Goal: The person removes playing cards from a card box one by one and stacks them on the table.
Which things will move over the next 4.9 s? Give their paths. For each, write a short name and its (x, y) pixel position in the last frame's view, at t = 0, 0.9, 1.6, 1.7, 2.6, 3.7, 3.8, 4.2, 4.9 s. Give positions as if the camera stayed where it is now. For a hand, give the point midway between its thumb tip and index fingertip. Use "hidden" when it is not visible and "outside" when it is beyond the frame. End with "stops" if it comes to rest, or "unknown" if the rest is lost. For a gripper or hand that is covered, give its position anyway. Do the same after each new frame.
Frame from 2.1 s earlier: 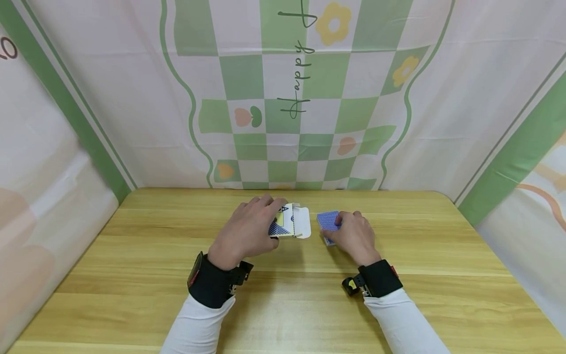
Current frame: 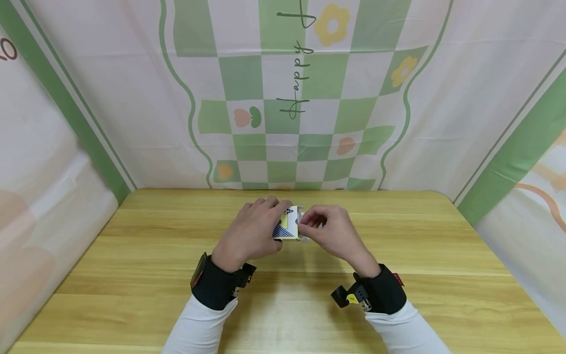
blue-backed playing card: hidden (306, 221) (311, 223) (313, 223) (317, 223) (328, 215) (328, 215) (332, 219) (331, 222)
right hand: (309, 228) (321, 213) (314, 227) (316, 227) (326, 227) (341, 221) (341, 221) (343, 222) (342, 228)

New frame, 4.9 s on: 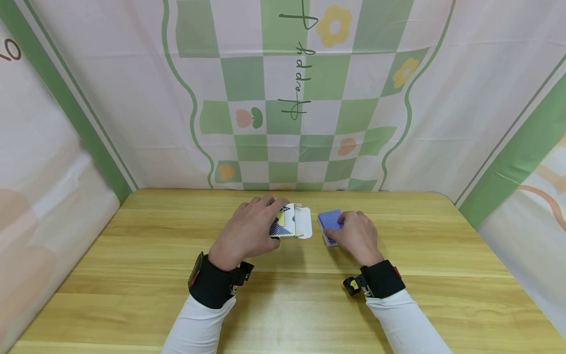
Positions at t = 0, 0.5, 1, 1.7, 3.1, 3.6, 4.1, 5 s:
blue-backed playing card: hidden hidden hidden hidden hidden (304, 219) (308, 218) (317, 221)
right hand: (343, 229) (341, 230) (342, 230) (341, 229) (312, 225) (315, 228) (326, 222) (320, 224)

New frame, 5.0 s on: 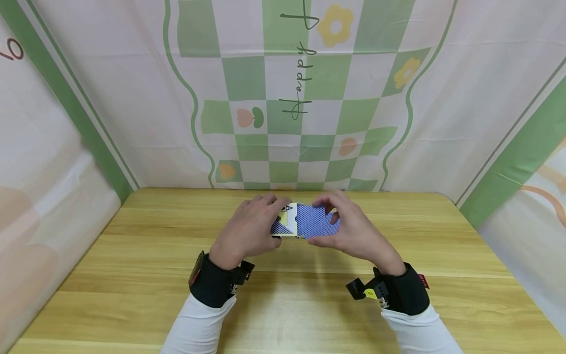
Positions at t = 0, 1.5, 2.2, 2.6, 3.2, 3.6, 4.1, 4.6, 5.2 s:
blue-backed playing card: (317, 221) (324, 221) (332, 205) (334, 208) (332, 219) (331, 222) (330, 223) (331, 224) (332, 230)
right hand: (321, 224) (330, 223) (344, 207) (343, 213) (342, 226) stops

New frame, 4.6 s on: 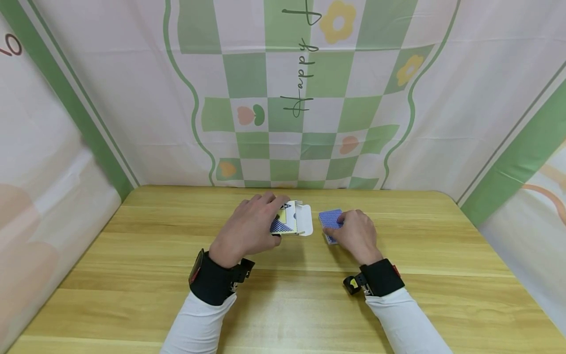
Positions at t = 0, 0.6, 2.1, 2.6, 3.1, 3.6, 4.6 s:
blue-backed playing card: hidden hidden hidden hidden (306, 215) (310, 216) (320, 219)
right hand: (342, 228) (342, 229) (314, 222) (314, 225) (317, 223) (327, 212) (324, 224)

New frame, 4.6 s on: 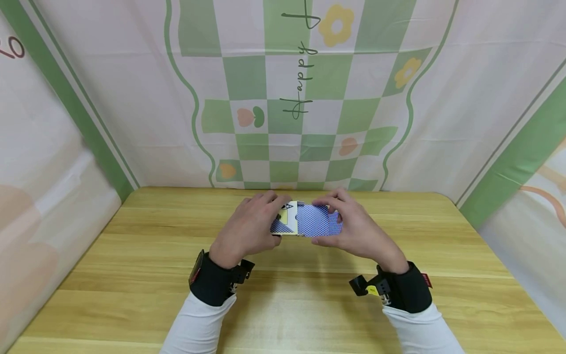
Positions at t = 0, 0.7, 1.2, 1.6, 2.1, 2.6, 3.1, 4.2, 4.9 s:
blue-backed playing card: (319, 220) (317, 221) (321, 218) (330, 209) (334, 206) (335, 213) (333, 221) (331, 223) (333, 227)
right hand: (323, 225) (321, 226) (329, 222) (341, 211) (347, 211) (345, 217) (343, 227) stops

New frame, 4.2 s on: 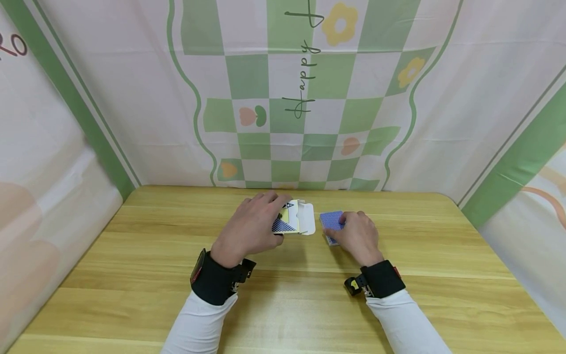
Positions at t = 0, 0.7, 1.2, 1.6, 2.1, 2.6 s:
playing card box: (288, 216) (288, 217) (290, 218) (289, 218) (288, 213) (283, 188)
left hand: (295, 220) (296, 221) (297, 220) (297, 221) (296, 215) (292, 182)
right hand: (343, 229) (343, 229) (343, 230) (336, 217) (337, 202) (343, 200)

